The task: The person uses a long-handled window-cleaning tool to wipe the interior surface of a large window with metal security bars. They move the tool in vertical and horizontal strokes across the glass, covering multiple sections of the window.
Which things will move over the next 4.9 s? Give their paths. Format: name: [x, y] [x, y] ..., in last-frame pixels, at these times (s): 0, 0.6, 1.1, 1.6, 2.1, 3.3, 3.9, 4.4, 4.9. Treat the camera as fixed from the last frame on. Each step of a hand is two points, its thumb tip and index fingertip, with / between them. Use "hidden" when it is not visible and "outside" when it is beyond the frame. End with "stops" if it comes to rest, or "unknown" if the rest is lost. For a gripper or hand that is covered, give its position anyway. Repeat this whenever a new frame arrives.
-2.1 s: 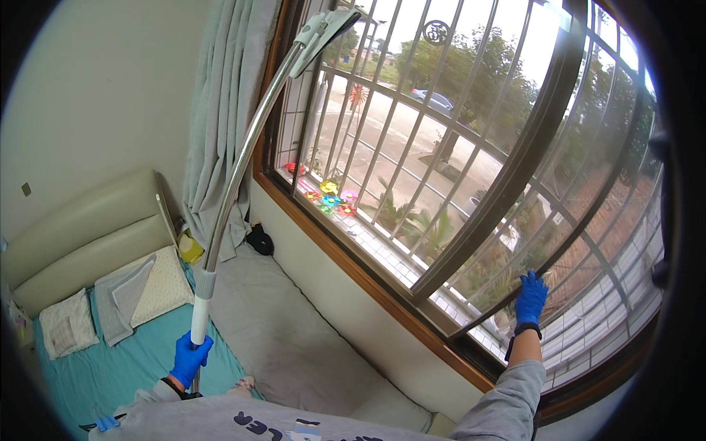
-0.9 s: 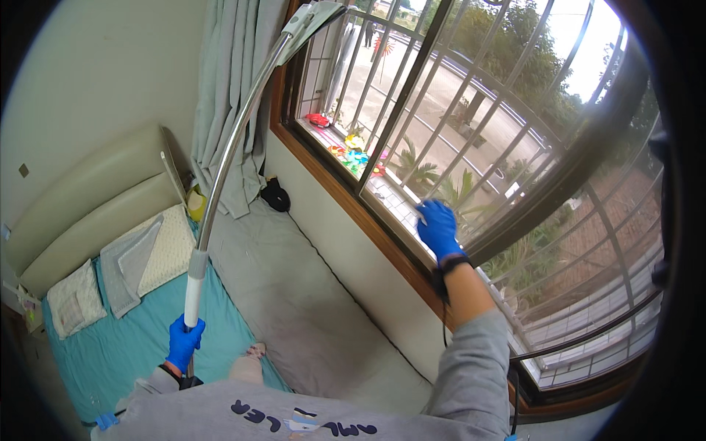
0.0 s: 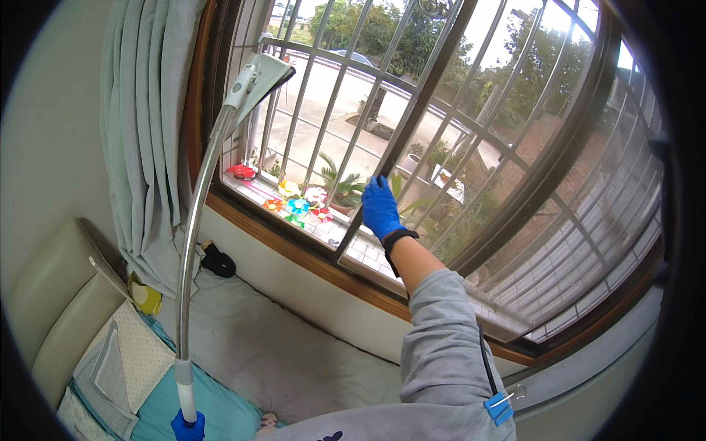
long-handled window squeegee with triangular head: [183, 372] [188, 346] [177, 347] [175, 357] [210, 358] [378, 215] [472, 142] [430, 128] [425, 134]
brown-framed sliding window screen: [557, 171] [584, 206] [586, 233] [588, 244] [601, 218] stops
left hand: [201, 414]/[198, 418] [202, 395]/[193, 388] [190, 394]/[182, 397] [189, 401]/[182, 401] [208, 404]/[202, 405] [258, 409]/[252, 401] [201, 384]/[196, 381] [183, 353]/[179, 354] [180, 359]/[174, 360]
right hand: [366, 203]/[367, 193] [433, 244]/[431, 232] [452, 255]/[450, 244] [467, 262]/[464, 251] [425, 275]/[427, 260] [417, 275]/[372, 250] [403, 213]/[369, 215] [350, 172]/[324, 175] [330, 182]/[309, 201]

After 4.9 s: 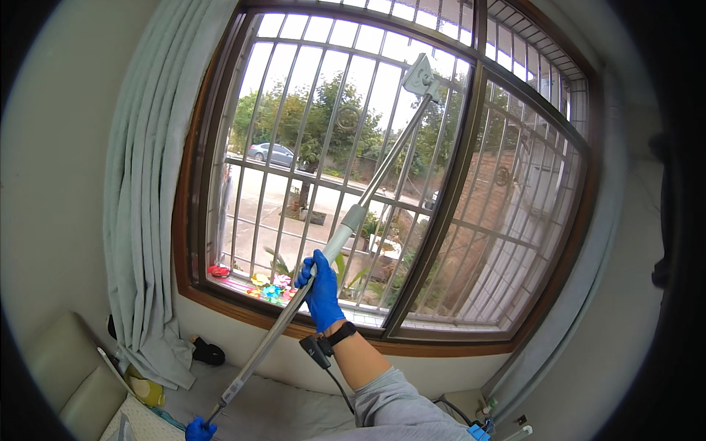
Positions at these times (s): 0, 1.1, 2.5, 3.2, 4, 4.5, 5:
long-handled window squeegee with triangular head: [354, 218] [256, 395] [274, 343] [290, 264] [285, 259] [283, 257] [311, 168]
left hand: [213, 424]/[207, 426] [216, 425]/[211, 428] [262, 407]/[249, 402] [238, 440]/[241, 439] outside outside outside
right hand: [317, 252]/[308, 264] [467, 121]/[463, 130] [333, 272]/[299, 274] [298, 243]/[280, 260] [270, 309]/[249, 304] [246, 379]/[222, 387] [270, 295]/[240, 301]

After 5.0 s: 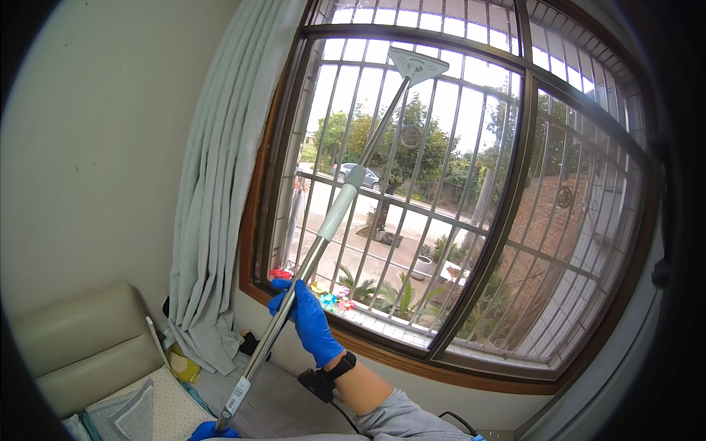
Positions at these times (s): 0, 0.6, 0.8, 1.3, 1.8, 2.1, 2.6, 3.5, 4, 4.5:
long-handled window squeegee with triangular head: [354, 178] [353, 162] [346, 159] [293, 152] [264, 147] [268, 138] [268, 141] [247, 250] [260, 173] [273, 147]
left hand: [232, 433]/[234, 436] [223, 435]/[222, 438] [207, 427]/[206, 430] [172, 404]/[166, 410] [185, 404]/[182, 411] [189, 403]/[186, 410] [189, 405]/[187, 411] [189, 410]/[189, 415] [194, 410]/[195, 414] [212, 410]/[210, 416]
right hand: [302, 283]/[276, 285] [305, 260]/[279, 264] [292, 253]/[269, 258] [241, 236]/[221, 243] [230, 227]/[215, 236] [235, 216]/[233, 213] [243, 222]/[234, 210] [213, 327]/[209, 316] [229, 253]/[226, 243] [251, 226]/[240, 216]

